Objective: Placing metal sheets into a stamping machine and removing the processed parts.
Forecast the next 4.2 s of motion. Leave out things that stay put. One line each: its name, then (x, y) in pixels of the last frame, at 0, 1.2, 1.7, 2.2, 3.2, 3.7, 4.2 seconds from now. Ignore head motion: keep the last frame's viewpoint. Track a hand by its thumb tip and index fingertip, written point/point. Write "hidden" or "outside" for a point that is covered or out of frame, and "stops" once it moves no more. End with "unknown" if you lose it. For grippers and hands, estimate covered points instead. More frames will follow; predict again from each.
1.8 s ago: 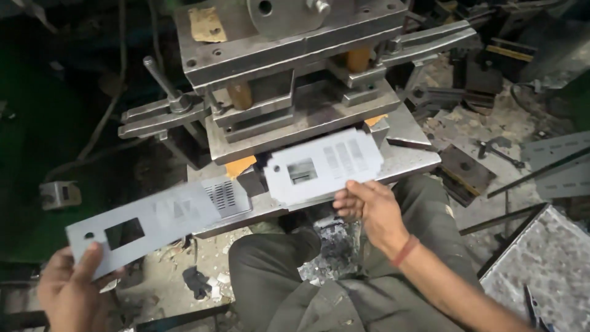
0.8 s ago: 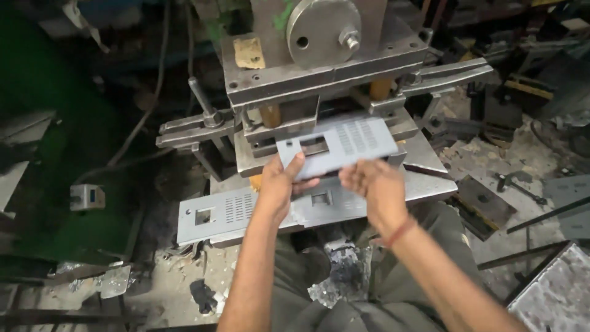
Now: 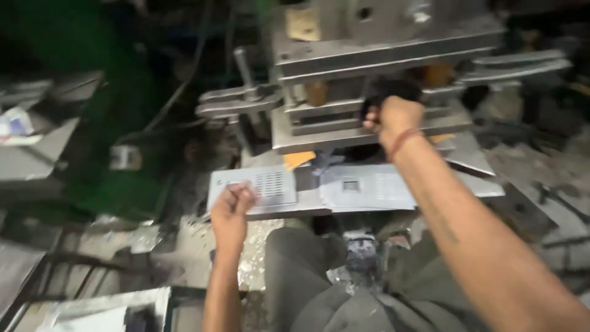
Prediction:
grey slotted metal sheet: (387, 96) hidden (365, 187) (365, 187) hidden hidden hidden
grey slotted metal sheet: (255, 187) (339, 172) (376, 96) (374, 98) (367, 160) (363, 188) (363, 188)
grey slotted metal sheet: hidden (249, 185) (249, 185) (249, 185) (356, 160) (379, 94) (374, 93)
left hand: (248, 193)/(249, 189) (288, 188)/(283, 177) (315, 154)/(325, 151) (212, 191)/(199, 184) (312, 173)/(306, 170) (320, 170)/(325, 162) (229, 185)/(224, 176)
right hand: (390, 108)/(380, 104) (374, 210)/(367, 213) (386, 110)/(379, 103) (382, 107)/(373, 101) (378, 187)/(373, 190) (388, 105)/(380, 105) (377, 107)/(368, 103)

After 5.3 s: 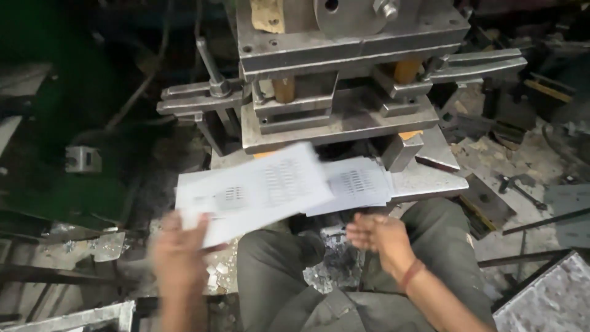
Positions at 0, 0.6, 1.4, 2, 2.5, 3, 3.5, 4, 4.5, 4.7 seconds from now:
grey slotted metal sheet: (256, 194) (355, 93) (350, 90) (358, 94) (339, 190) stops
grey slotted metal sheet: hidden (222, 191) (221, 193) (214, 188) (214, 199) (214, 200) (216, 189) (354, 125) (353, 89) (356, 89)
left hand: (201, 218)/(195, 208) (292, 141)/(304, 141) (192, 197)/(175, 205) (175, 193)/(157, 192) (164, 202)/(153, 205) (178, 205)/(159, 215) (156, 218)/(152, 211) (296, 128)/(302, 134) (283, 203)/(293, 193) (277, 228)/(286, 218)
right hand: (358, 214)/(352, 217) (364, 107)/(357, 107) (352, 103)/(343, 103) (364, 103)/(351, 107) (357, 217)/(356, 234) (338, 242)/(338, 254) (311, 267)/(301, 244) (371, 137)/(366, 139) (360, 108)/(355, 99) (361, 106)/(357, 97)

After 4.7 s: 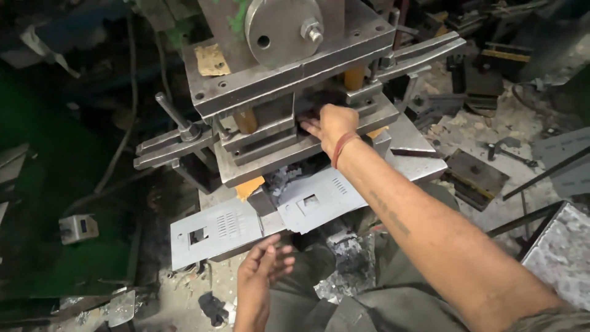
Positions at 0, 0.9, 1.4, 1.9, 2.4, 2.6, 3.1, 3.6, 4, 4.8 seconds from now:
grey slotted metal sheet: (315, 101) (312, 104) (315, 111) (323, 196) (323, 196) (323, 196) (323, 196) (323, 196) (323, 196) hidden
grey slotted metal sheet: (215, 231) (215, 231) (210, 232) (188, 239) (322, 141) (318, 105) (316, 99) (310, 111) (309, 132) (324, 196)
grey slotted metal sheet: hidden hidden hidden hidden (213, 227) (213, 227) (213, 227) (215, 226) (206, 226) (320, 143)
left hand: (271, 248)/(278, 237) (186, 248)/(185, 240) (180, 244)/(166, 250) (138, 277)/(137, 270) (273, 159)/(278, 156) (274, 173)/(277, 165) (267, 233)/(270, 222) (190, 239)/(171, 239) (177, 238)/(158, 240) (274, 160)/(275, 157)
right hand: (325, 116)/(319, 108) (321, 117)/(311, 115) (327, 113)/(315, 118) (351, 210)/(345, 218) (346, 148)/(339, 147) (327, 118)/(318, 115) (322, 114)/(310, 114) (323, 112)/(310, 116) (334, 135)/(327, 140) (348, 156)/(338, 157)

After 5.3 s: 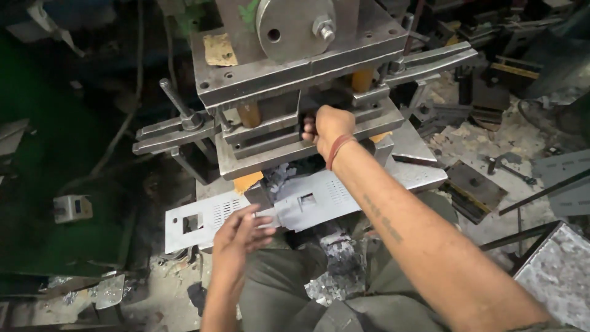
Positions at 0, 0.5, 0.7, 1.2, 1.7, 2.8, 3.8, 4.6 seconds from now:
grey slotted metal sheet: (319, 101) (319, 101) (319, 98) (317, 161) (321, 199) (321, 199) (321, 199) hidden
grey slotted metal sheet: (208, 220) (211, 218) (200, 221) (202, 241) (212, 235) (320, 147) (320, 98) (323, 199)
grey slotted metal sheet: hidden hidden hidden hidden (201, 221) (201, 221) (213, 222) (185, 252)
left hand: (245, 215)/(255, 204) (172, 231)/(159, 236) (159, 238)/(161, 241) (153, 266)/(153, 258) (175, 257)/(163, 245) (278, 166)/(274, 160) (179, 247)/(167, 237) (145, 299)/(135, 288)
right hand: (322, 111)/(312, 112) (320, 116)/(309, 116) (324, 115)/(311, 112) (346, 178)/(340, 182) (350, 218)/(351, 232) (343, 167)/(340, 168) (319, 115)/(307, 114) (352, 205)/(347, 217)

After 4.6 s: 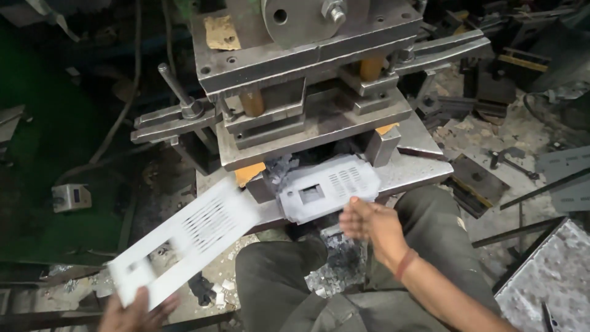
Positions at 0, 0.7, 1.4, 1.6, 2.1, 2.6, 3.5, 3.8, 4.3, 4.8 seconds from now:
grey slotted metal sheet: (184, 243) (309, 113) (319, 105) (322, 92) (323, 93) (321, 95) (329, 203) hidden hidden hidden
stack of notched metal sheets: hidden hidden hidden hidden hidden hidden hidden (327, 208) (354, 233) (371, 167)
left hand: (144, 290)/(134, 279) (259, 140)/(276, 141) (245, 247)/(251, 233) (238, 261)/(244, 246) (260, 265)/(266, 251) (302, 226)/(306, 224) (286, 234)/(305, 227) (301, 231)/(300, 226) (321, 253)/(314, 241) (342, 183)/(326, 162)
right hand: (354, 199)/(350, 210) (338, 112)/(328, 115) (338, 111)/(333, 109) (333, 105)/(328, 98) (326, 105)/(314, 103) (327, 106)/(314, 100) (371, 211)/(369, 226) (381, 189)/(369, 197) (396, 233)/(394, 218) (400, 177)/(409, 148)

